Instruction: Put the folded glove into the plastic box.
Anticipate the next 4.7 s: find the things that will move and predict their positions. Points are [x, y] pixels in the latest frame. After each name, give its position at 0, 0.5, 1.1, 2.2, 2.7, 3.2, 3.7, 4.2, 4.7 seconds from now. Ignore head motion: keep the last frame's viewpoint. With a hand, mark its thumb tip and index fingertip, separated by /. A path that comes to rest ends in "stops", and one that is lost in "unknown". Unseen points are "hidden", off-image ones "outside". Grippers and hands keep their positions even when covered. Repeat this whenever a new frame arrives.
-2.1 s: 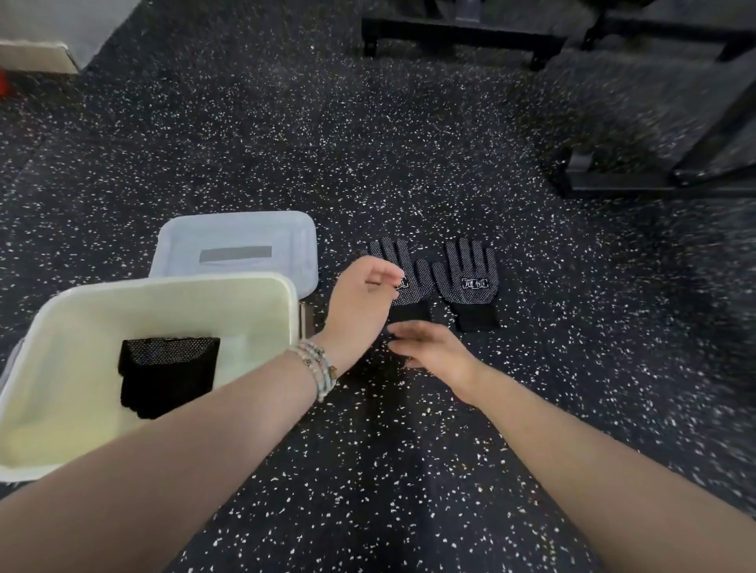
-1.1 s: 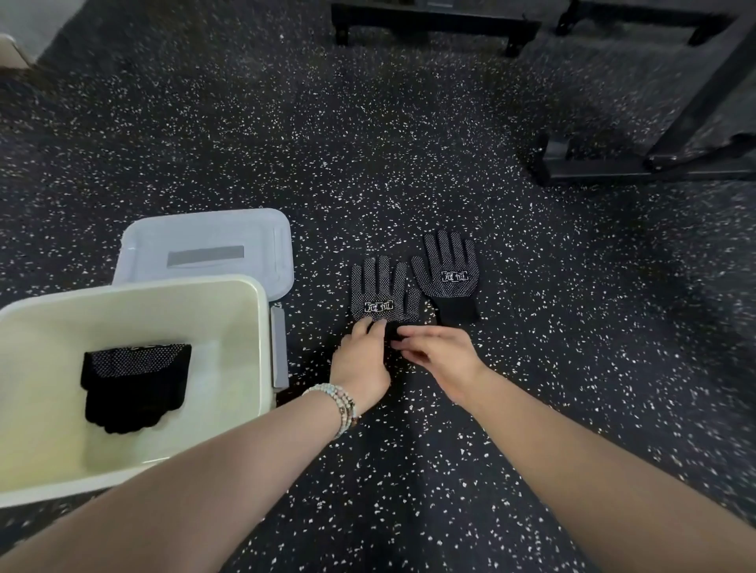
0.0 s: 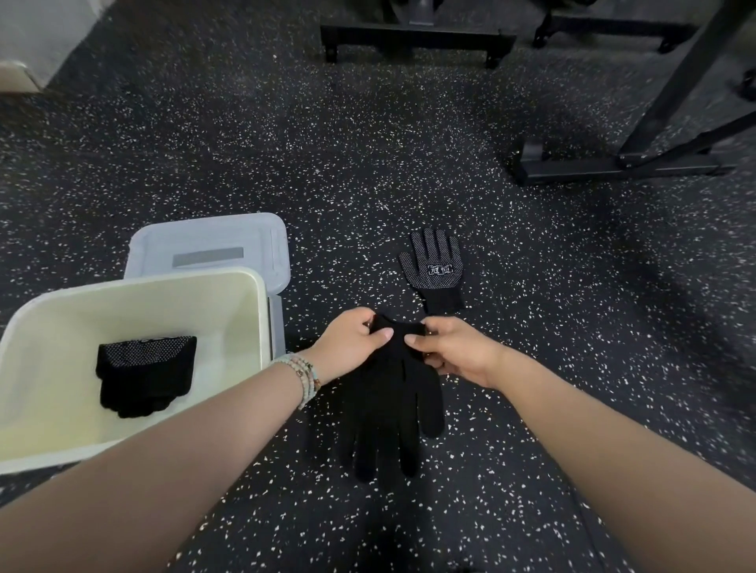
black dotted work glove: [392, 392] [395, 372] [387, 386] [386, 388] [394, 385] [372, 363] [317, 322] [179, 355] [215, 355]
left hand: [391, 331]/[377, 340] [375, 333]/[390, 327] [369, 402]/[374, 395] [365, 368]/[361, 345] [381, 377]/[368, 369] [357, 345]/[355, 341] [312, 292]/[327, 294] [192, 329]/[206, 351] [222, 341]/[224, 343]
right hand: [405, 340]/[406, 342] [418, 338]/[411, 331] [403, 407]/[395, 406] [407, 370]/[411, 366] [411, 366]/[410, 360] [397, 334]/[393, 331] [366, 271]/[351, 279] [374, 309]/[360, 308] [365, 322]/[357, 320]

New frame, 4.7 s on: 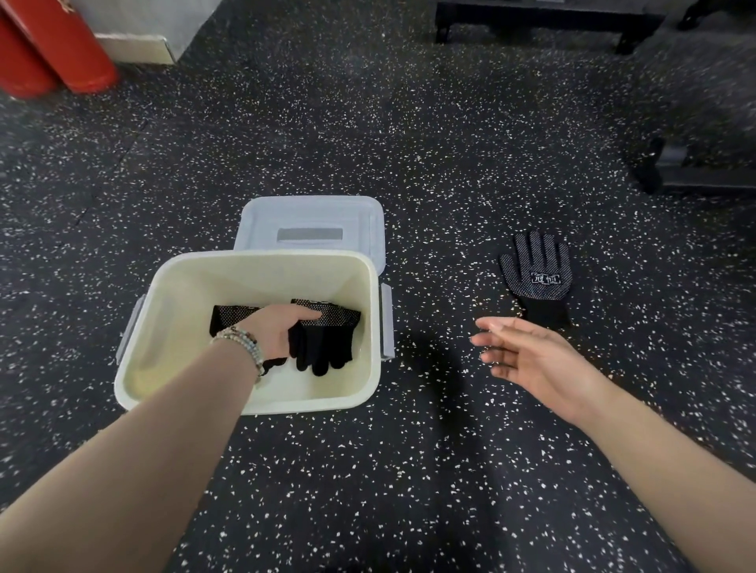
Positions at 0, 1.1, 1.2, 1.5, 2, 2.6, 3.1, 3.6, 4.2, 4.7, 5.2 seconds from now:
black dotted work glove: [541, 278] [541, 278] [541, 278] [541, 278] [541, 278] [541, 278] [543, 289] [532, 332] [522, 396] [505, 393] [502, 410]
left hand: [324, 320]/[323, 323] [304, 322]/[310, 323] [299, 307]/[311, 308] [340, 253]/[354, 260] [489, 277]/[493, 280] [523, 329]/[530, 328] [510, 343]/[516, 335] [509, 353]/[525, 342] [554, 343]/[532, 340] [511, 337]/[523, 338] [497, 382]/[499, 404]
right hand: [497, 331]/[471, 324] [493, 344]/[474, 338] [495, 342]/[477, 336] [504, 338]/[488, 332] [533, 344]/[520, 339] [552, 337]/[565, 308] [554, 341]/[557, 333] [545, 374]/[548, 358] [564, 352]/[566, 361] [551, 365]/[550, 356] [525, 445]/[514, 437]

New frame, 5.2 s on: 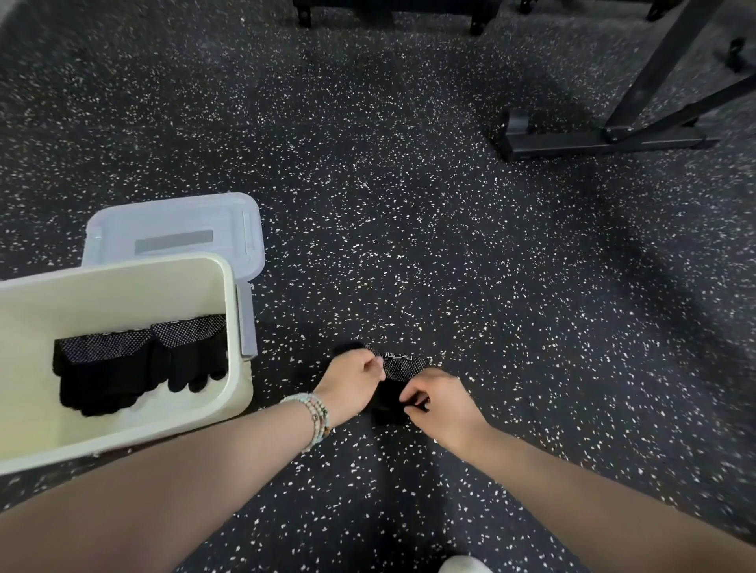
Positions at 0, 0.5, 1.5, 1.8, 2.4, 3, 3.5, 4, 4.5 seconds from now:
black dotted work glove: [393, 380] [393, 377] [399, 368] [405, 362] [390, 350] [318, 306] [173, 341] [201, 346] [208, 345]
left hand: [378, 356]/[383, 376] [379, 376]/[373, 363] [361, 351]/[368, 341] [361, 325]/[382, 336] [376, 319]/[383, 325] [312, 284]/[321, 281] [167, 312]/[182, 308] [194, 324]/[198, 319] [193, 323]/[181, 323]
right hand: [412, 408]/[401, 403] [397, 417]/[392, 410] [417, 359]/[420, 353] [423, 343]/[412, 342] [410, 329]/[425, 335] [409, 293]/[383, 316] [399, 295]/[371, 313] [377, 304]/[355, 323] [375, 313]/[354, 331]

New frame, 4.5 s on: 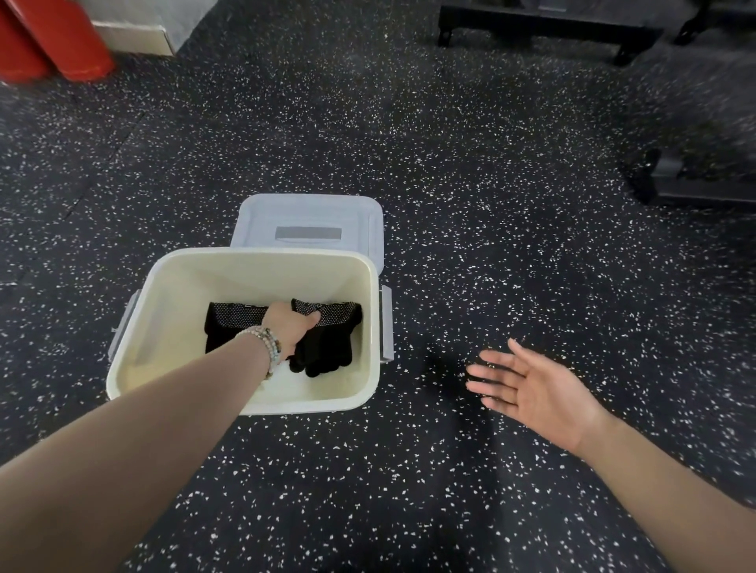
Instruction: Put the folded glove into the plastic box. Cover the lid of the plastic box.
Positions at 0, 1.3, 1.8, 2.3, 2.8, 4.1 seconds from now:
left hand: [320, 313]/[307, 310] [322, 345]/[343, 314] [268, 305]/[288, 299] [196, 238]/[218, 240] [206, 239]/[220, 237] [223, 218]/[214, 213]
right hand: [509, 345]/[476, 357] [502, 364]/[477, 372] [451, 321]/[435, 331] [389, 268]/[385, 287] [381, 256]/[374, 262] [374, 241]/[381, 236]

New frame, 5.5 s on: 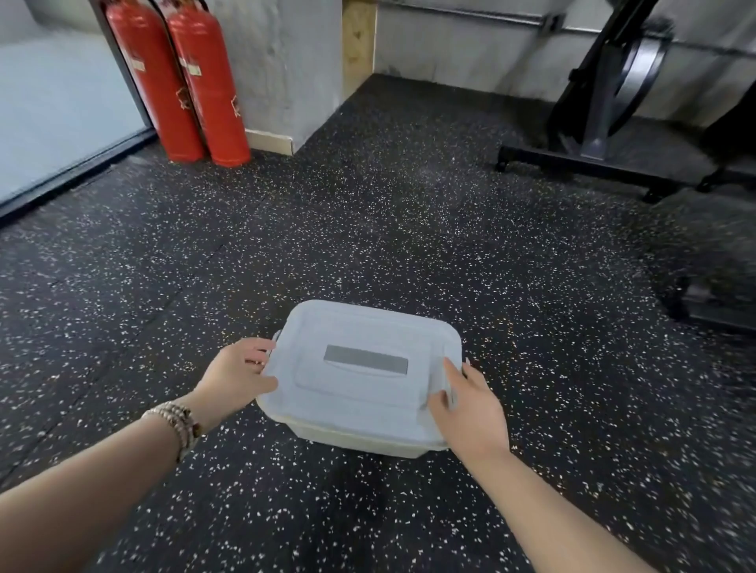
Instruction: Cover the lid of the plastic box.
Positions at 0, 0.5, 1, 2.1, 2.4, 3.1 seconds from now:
left hand: [272, 384]/[276, 350] [295, 364]/[281, 354] [297, 370]/[291, 333] [296, 370]/[274, 346] [295, 368]/[275, 343] [294, 360]/[285, 320]
right hand: [443, 391]/[445, 360] [447, 386]/[448, 354] [441, 385]/[454, 355] [437, 391]/[453, 377] [440, 384]/[467, 360] [448, 380]/[474, 348]

